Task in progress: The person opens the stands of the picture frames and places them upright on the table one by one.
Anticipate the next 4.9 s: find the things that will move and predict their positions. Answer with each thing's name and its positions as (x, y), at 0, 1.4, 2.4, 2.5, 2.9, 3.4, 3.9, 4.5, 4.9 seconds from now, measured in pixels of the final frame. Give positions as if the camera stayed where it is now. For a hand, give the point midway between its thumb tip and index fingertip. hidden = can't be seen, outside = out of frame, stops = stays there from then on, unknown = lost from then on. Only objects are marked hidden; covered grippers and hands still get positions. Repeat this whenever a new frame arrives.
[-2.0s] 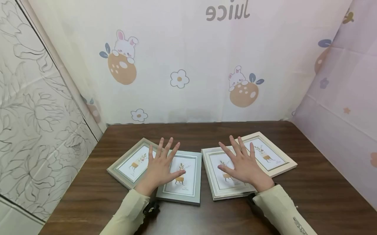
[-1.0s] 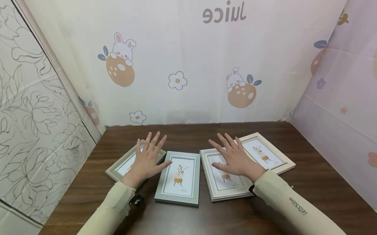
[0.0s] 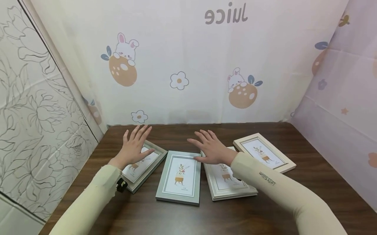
silver-gray picture frame: (137, 165) (139, 164) (139, 165) (138, 164) (138, 162) (139, 159) (139, 160) (142, 151) (142, 148)
left hand: (157, 139) (158, 146) (154, 145) (153, 145) (150, 140) (145, 136) (146, 135) (150, 127) (155, 122)
right hand: (197, 149) (178, 153) (183, 149) (183, 149) (188, 145) (194, 143) (197, 141) (205, 136) (206, 135)

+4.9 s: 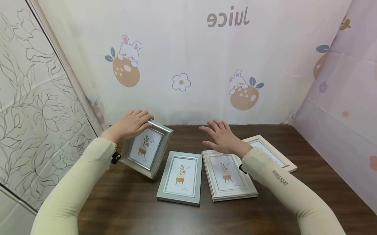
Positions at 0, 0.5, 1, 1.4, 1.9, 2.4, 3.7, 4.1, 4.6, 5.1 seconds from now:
silver-gray picture frame: (144, 148) (144, 144) (154, 134) (164, 128) (176, 133) (187, 135) (196, 141) stops
left hand: (157, 122) (156, 121) (161, 121) (167, 124) (171, 130) (180, 137) (184, 142) (183, 140) stops
right hand: (208, 136) (210, 136) (214, 133) (219, 131) (221, 129) (217, 129) (207, 128) (210, 124) stops

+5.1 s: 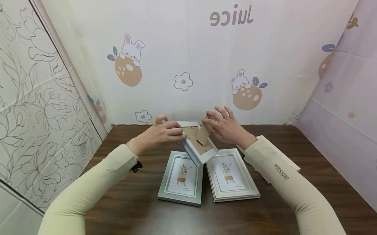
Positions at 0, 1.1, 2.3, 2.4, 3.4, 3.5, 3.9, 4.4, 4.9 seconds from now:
silver-gray picture frame: (195, 141) (192, 133) (183, 118) (183, 119) (185, 129) (186, 130) (187, 131) (187, 132) (188, 126)
left hand: (186, 138) (184, 133) (181, 114) (181, 112) (187, 110) (187, 110) (188, 109) (189, 108) (191, 105)
right hand: (214, 126) (235, 122) (236, 129) (235, 130) (218, 136) (215, 136) (214, 134) (213, 134) (212, 129)

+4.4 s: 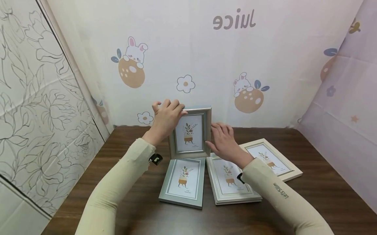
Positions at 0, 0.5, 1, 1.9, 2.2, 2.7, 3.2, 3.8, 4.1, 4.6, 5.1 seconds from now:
silver-gray picture frame: (189, 133) (190, 127) stops
left hand: (191, 110) (193, 107) (193, 106) (196, 111) (196, 110) (195, 108) (194, 110) (194, 111) (194, 114) (193, 124) (194, 140)
right hand: (215, 136) (214, 131) (212, 130) (213, 132) (213, 132) (213, 132) (212, 131) (212, 130) (214, 131) (218, 135) (221, 141)

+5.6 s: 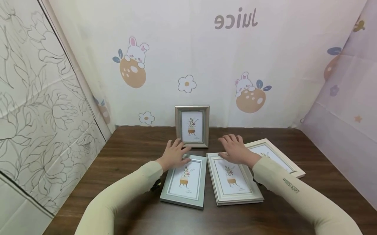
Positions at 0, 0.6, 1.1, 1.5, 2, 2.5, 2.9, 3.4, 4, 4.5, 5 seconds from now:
pale blue-green picture frame: (185, 180) (185, 180) (185, 175) (185, 171) (186, 166) (187, 163) (187, 159) (187, 154) (194, 145) (195, 145) (202, 141)
left hand: (196, 155) (194, 159) (192, 154) (192, 149) (191, 141) (193, 138) (195, 133) (201, 133) (202, 135) (192, 140) (189, 136)
right hand: (225, 147) (223, 151) (222, 150) (224, 145) (229, 140) (231, 139) (233, 138) (235, 136) (237, 137) stops

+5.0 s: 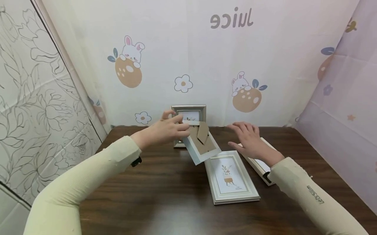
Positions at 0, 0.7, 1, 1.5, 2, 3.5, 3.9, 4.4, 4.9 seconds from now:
pale blue-green picture frame: (199, 141) (206, 142) (207, 145) (208, 148) (207, 148) (207, 149) (208, 149) (204, 145) (196, 139)
left hand: (186, 135) (189, 135) (190, 137) (193, 140) (193, 141) (193, 140) (194, 139) (190, 136) (186, 130)
right hand: (235, 135) (230, 134) (225, 134) (220, 135) (220, 136) (224, 134) (224, 134) (232, 129) (240, 129)

